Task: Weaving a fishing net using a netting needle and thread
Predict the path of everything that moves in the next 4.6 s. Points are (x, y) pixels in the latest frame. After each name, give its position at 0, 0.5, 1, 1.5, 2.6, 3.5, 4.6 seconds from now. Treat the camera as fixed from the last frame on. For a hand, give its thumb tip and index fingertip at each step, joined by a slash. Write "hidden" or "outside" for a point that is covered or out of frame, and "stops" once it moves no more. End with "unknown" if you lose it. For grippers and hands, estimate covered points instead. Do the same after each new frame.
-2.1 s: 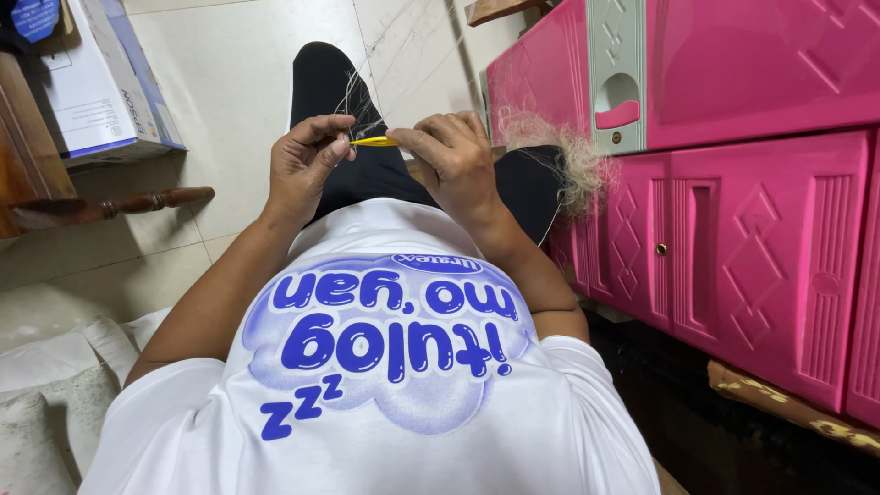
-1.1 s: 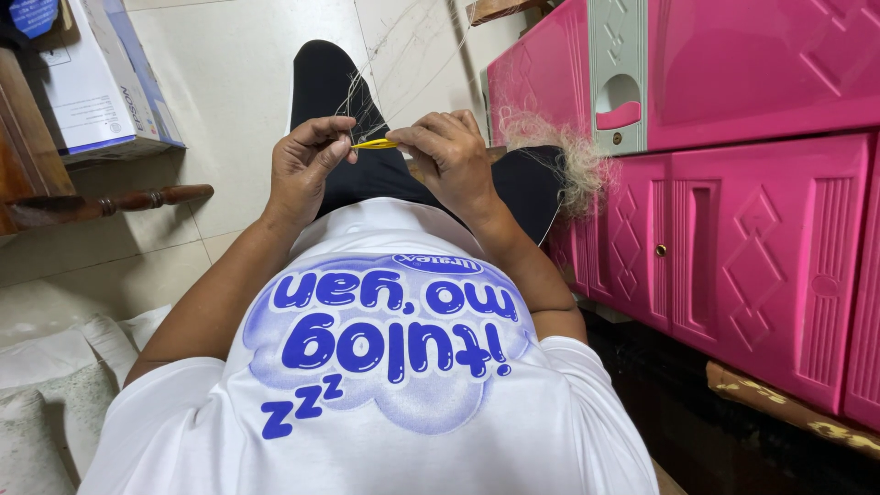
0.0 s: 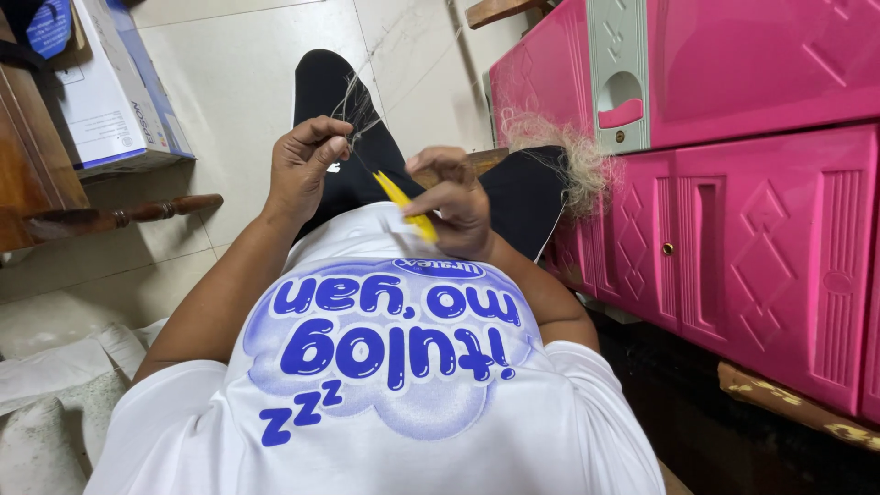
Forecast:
yellow netting needle: (406, 205) (430, 199) (434, 229) (429, 223) (374, 151) (376, 152) (378, 160)
thin nylon fishing net with thread: (352, 117) (347, 114) (347, 113) (346, 98) (344, 112) (349, 115) (356, 120)
left hand: (342, 141)/(347, 129) (337, 136)/(342, 125) (349, 141)/(344, 125) (345, 135)/(323, 95) (317, 135)/(331, 117) (308, 129)/(338, 128) (310, 137)/(342, 128)
right hand: (401, 218)/(401, 210) (419, 204)/(406, 178) (412, 225)/(401, 220) (403, 219)/(392, 216) (377, 148)/(364, 140) (379, 151)/(372, 150) (378, 158)/(371, 155)

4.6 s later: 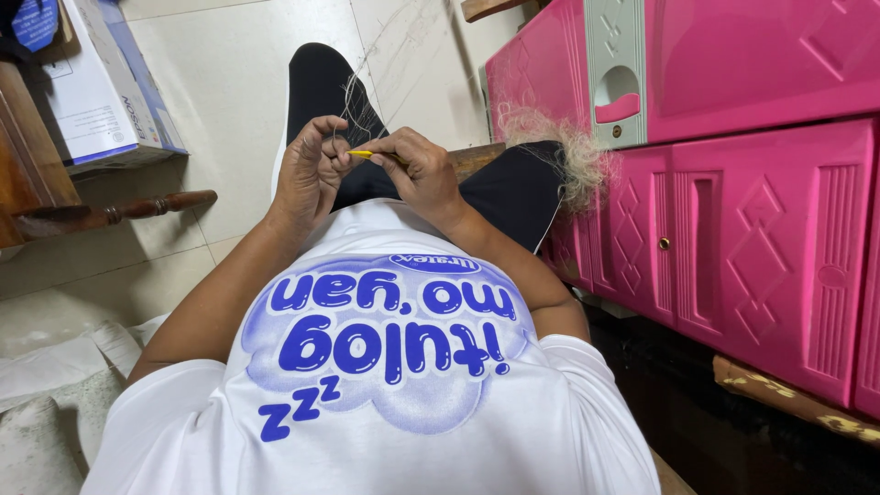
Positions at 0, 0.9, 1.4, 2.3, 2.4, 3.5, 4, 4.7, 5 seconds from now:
yellow netting needle: (374, 155) (379, 170) (436, 192) (466, 201) (471, 199) (405, 174) (421, 181) (425, 170) (414, 173)
thin nylon fishing net with thread: (352, 115) (359, 118) (343, 113) (341, 107) (341, 106) (362, 98) (361, 106) (348, 95) (344, 96)
left hand: (306, 133)/(338, 124) (310, 127)/(353, 137) (323, 133)/(330, 123) (332, 127)/(334, 138) (330, 126)/(333, 137) (355, 133)/(360, 105) (348, 119)/(349, 111) (332, 112)/(331, 126) (367, 141)/(322, 119)
right hand: (373, 153)/(366, 150) (360, 184)/(336, 178) (430, 196)/(429, 191) (432, 193)/(429, 191) (438, 192)/(435, 190) (390, 162)/(383, 158) (402, 166)/(405, 169) (410, 159)/(414, 162) (392, 166)/(397, 167)

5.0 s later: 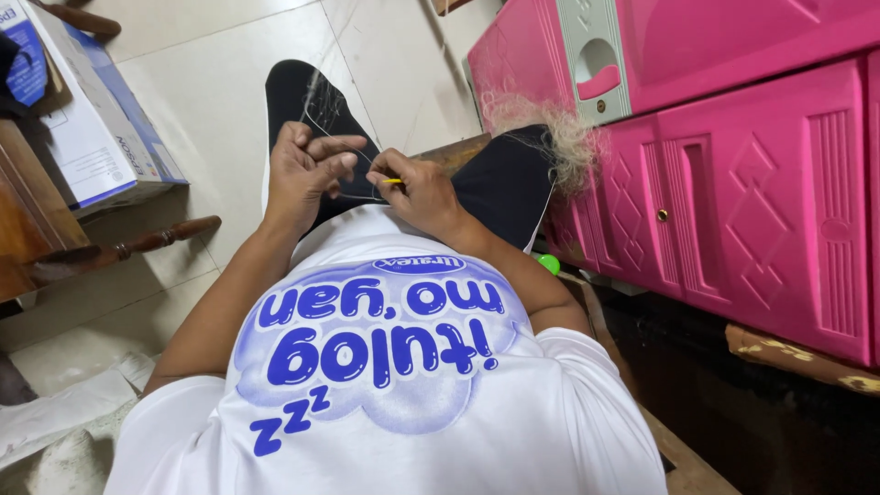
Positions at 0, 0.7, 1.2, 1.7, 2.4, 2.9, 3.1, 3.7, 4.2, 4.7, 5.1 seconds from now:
yellow netting needle: (395, 182) (421, 184) (430, 179) (453, 157) (443, 130) (461, 143) (469, 144) (473, 141) (473, 140) (469, 142) (460, 145)
thin nylon fishing net with thread: (316, 115) (320, 110) (368, 155) (387, 126) (368, 95) (343, 91) (339, 90) (321, 82) (348, 98) (358, 104) (351, 108)
left hand: (346, 156)/(300, 140) (323, 138)/(323, 110) (345, 91)/(354, 82) (362, 98)/(377, 89) (377, 131)/(361, 116) (337, 92)/(334, 100) (330, 93)/(323, 100) (325, 90)/(318, 95) (346, 104)/(350, 107) (359, 108)/(379, 102) (384, 127)/(386, 115)
right hand: (372, 177)/(377, 177) (389, 184)/(392, 185) (402, 170)/(401, 174) (425, 159)/(423, 152) (407, 114)/(405, 122) (448, 113)/(445, 126) (461, 114)/(456, 124) (448, 119)/(451, 128) (447, 121)/(450, 130) (441, 119)/(445, 128) (431, 124)/(436, 133)

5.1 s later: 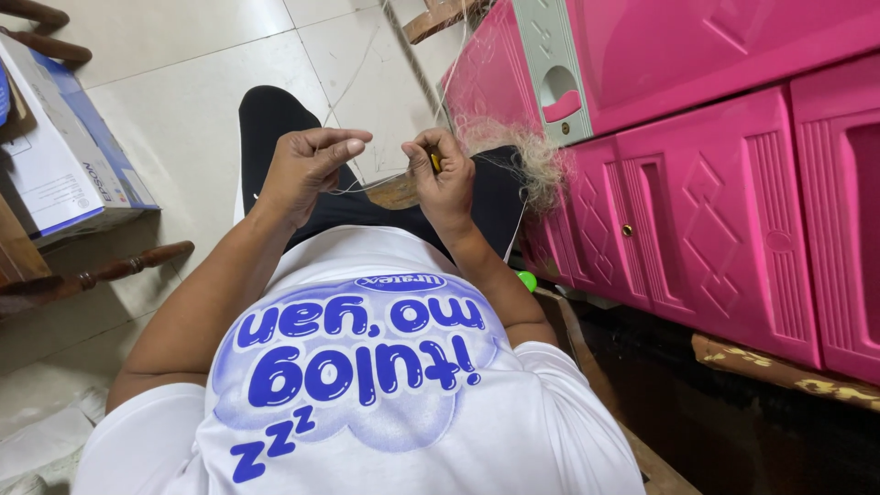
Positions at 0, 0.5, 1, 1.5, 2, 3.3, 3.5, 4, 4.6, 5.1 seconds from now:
thin nylon fishing net with thread: (327, 127) (346, 142) (324, 126) (316, 128) (316, 125) (321, 137) (320, 134) (358, 156) (338, 135) (352, 149)
left hand: (359, 145)/(362, 134) (380, 168)/(381, 162) (348, 147)/(348, 153) (321, 144)/(320, 156) (315, 142)/(316, 151) (354, 167)/(351, 166) (343, 163)/(340, 169) (377, 184)/(373, 157) (351, 162)/(349, 171) (377, 181)/(376, 179)
right hand: (406, 142)/(410, 151) (397, 146)/(404, 152) (420, 137)/(423, 145) (418, 139)/(423, 147) (413, 141)/(417, 151) (398, 156)/(403, 158) (396, 155)/(402, 157) (393, 158)/(399, 159) (399, 157)/(403, 159) (406, 155)/(407, 159)

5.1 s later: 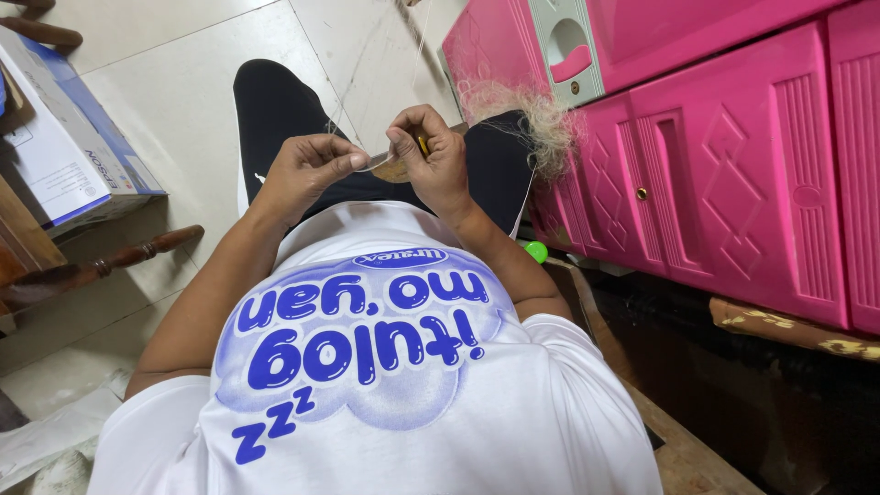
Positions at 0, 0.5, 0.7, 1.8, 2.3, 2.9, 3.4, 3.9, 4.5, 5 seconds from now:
yellow netting needle: (422, 144) (405, 161) (394, 170) (396, 155) (402, 151) (398, 154) (398, 158) (384, 204) (369, 172) (372, 160)
thin nylon fishing net with thread: (334, 127) (305, 107) (306, 108) (322, 118) (331, 122) (341, 107) (310, 91) (322, 76) (286, 70) (283, 66)
left hand: (364, 159)/(364, 157) (331, 129)/(335, 136) (331, 131)/(339, 138) (342, 140)/(351, 144) (335, 132)/(317, 117) (351, 134)/(354, 137) (320, 112)/(320, 129) (314, 93)/(325, 105) (308, 104)/(286, 99) (308, 101)/(291, 98)
right hand: (390, 129)/(393, 133) (362, 161)/(364, 155) (357, 165)/(354, 164) (342, 150)/(346, 147) (367, 139)/(365, 140) (359, 147)/(359, 144) (368, 147)/(362, 141) (344, 213)/(330, 208) (364, 180)/(350, 145) (360, 152)/(359, 138)

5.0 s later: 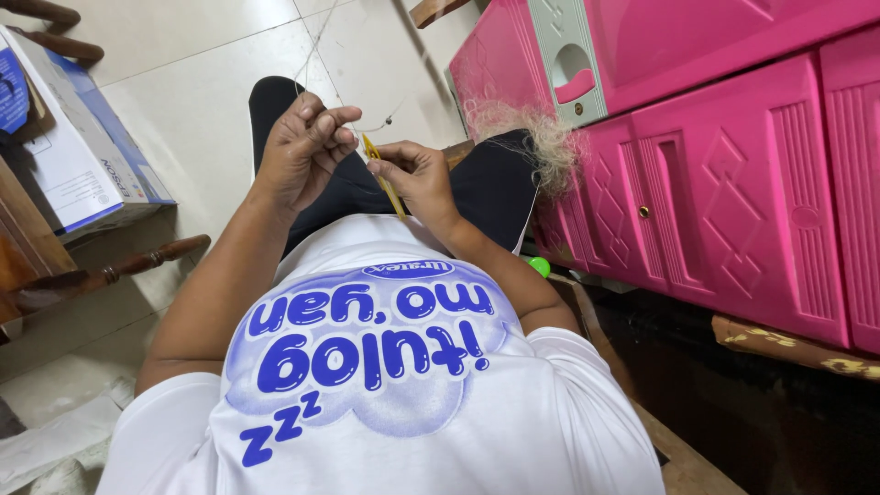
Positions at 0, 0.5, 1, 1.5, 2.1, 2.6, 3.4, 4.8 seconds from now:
yellow netting needle: (384, 176) (382, 170) (468, 146) (398, 117) (348, 139) (330, 180) (364, 217) (342, 187)
thin nylon fishing net with thread: (303, 85) (318, 100) (294, 102) (291, 113) (298, 124) (307, 130) (317, 142) (319, 143)
left hand: (325, 119)/(308, 115) (343, 135)/(321, 134) (310, 134)/(288, 139) (296, 154)/(279, 165) (304, 165)/(287, 176) (314, 164)/(298, 176) (321, 179)/(308, 177) (334, 179)/(315, 175)
right hand: (372, 167)/(372, 154) (375, 157)/(383, 137) (498, 136)/(486, 133) (396, 122)/(384, 102) (335, 144)/(334, 138) (329, 182)/(326, 173) (363, 222)/(332, 208) (327, 193)/(324, 185)

